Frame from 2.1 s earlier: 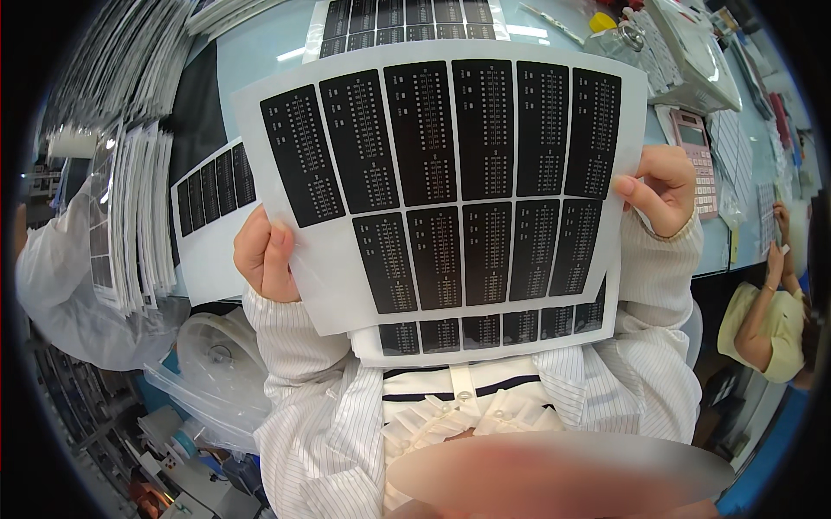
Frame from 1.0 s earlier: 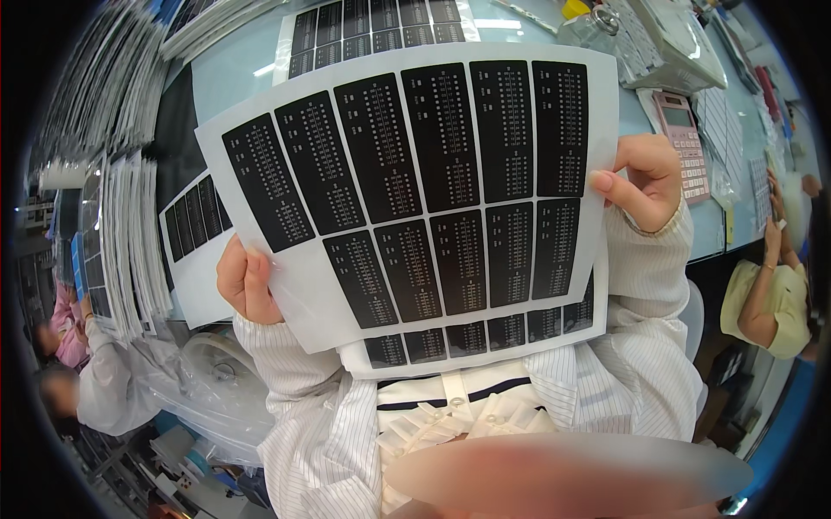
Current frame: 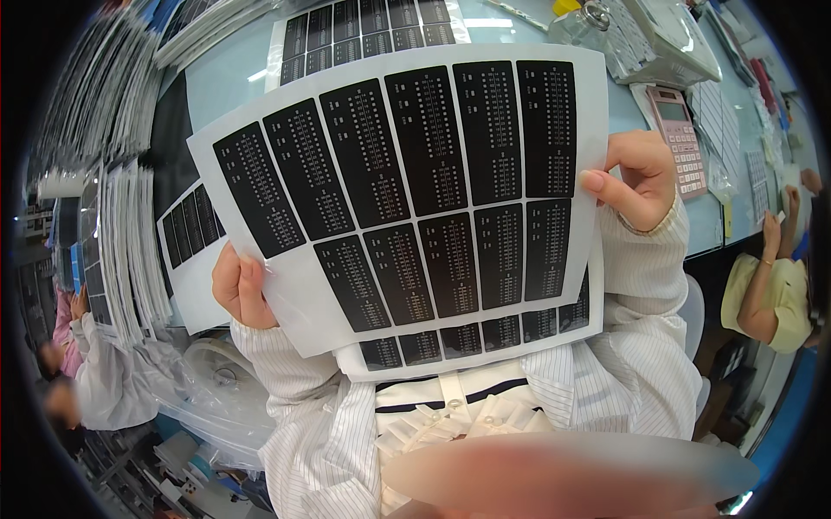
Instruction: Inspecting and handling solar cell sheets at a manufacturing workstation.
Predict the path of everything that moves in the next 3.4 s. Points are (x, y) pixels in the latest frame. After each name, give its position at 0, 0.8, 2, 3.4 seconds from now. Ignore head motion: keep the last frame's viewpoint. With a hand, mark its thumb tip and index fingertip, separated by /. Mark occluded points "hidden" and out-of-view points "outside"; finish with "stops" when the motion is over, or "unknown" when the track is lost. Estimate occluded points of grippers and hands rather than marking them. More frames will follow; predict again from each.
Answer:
left hand: (243, 257)/(266, 240) (240, 258)/(261, 239) (256, 234)/(281, 234) (258, 234)/(283, 238)

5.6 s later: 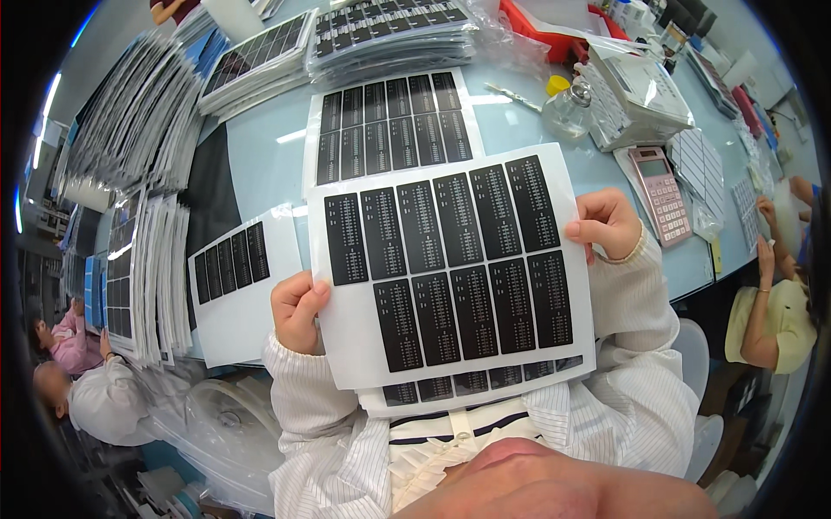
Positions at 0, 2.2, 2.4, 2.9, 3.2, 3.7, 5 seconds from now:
left hand: (321, 286)/(333, 295) (306, 284)/(320, 301) stops

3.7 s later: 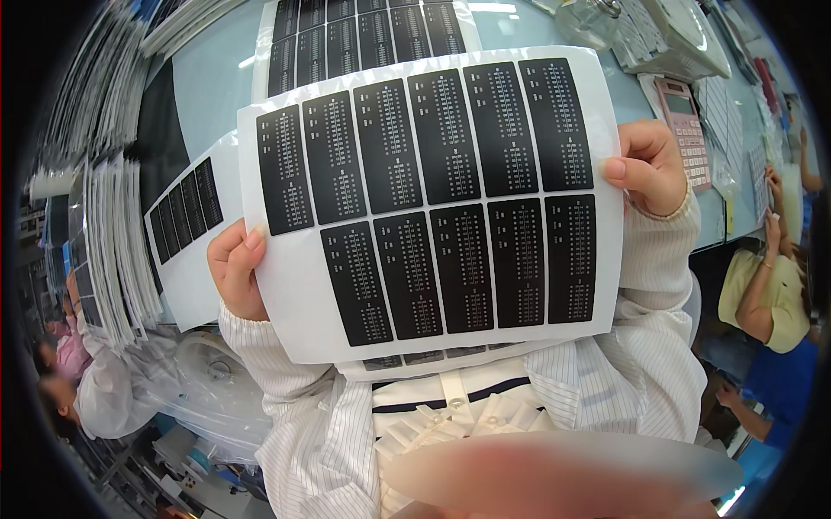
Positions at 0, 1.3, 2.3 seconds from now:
right hand: (612, 165)/(612, 182) (615, 177)/(610, 187) (583, 159)/(590, 175)

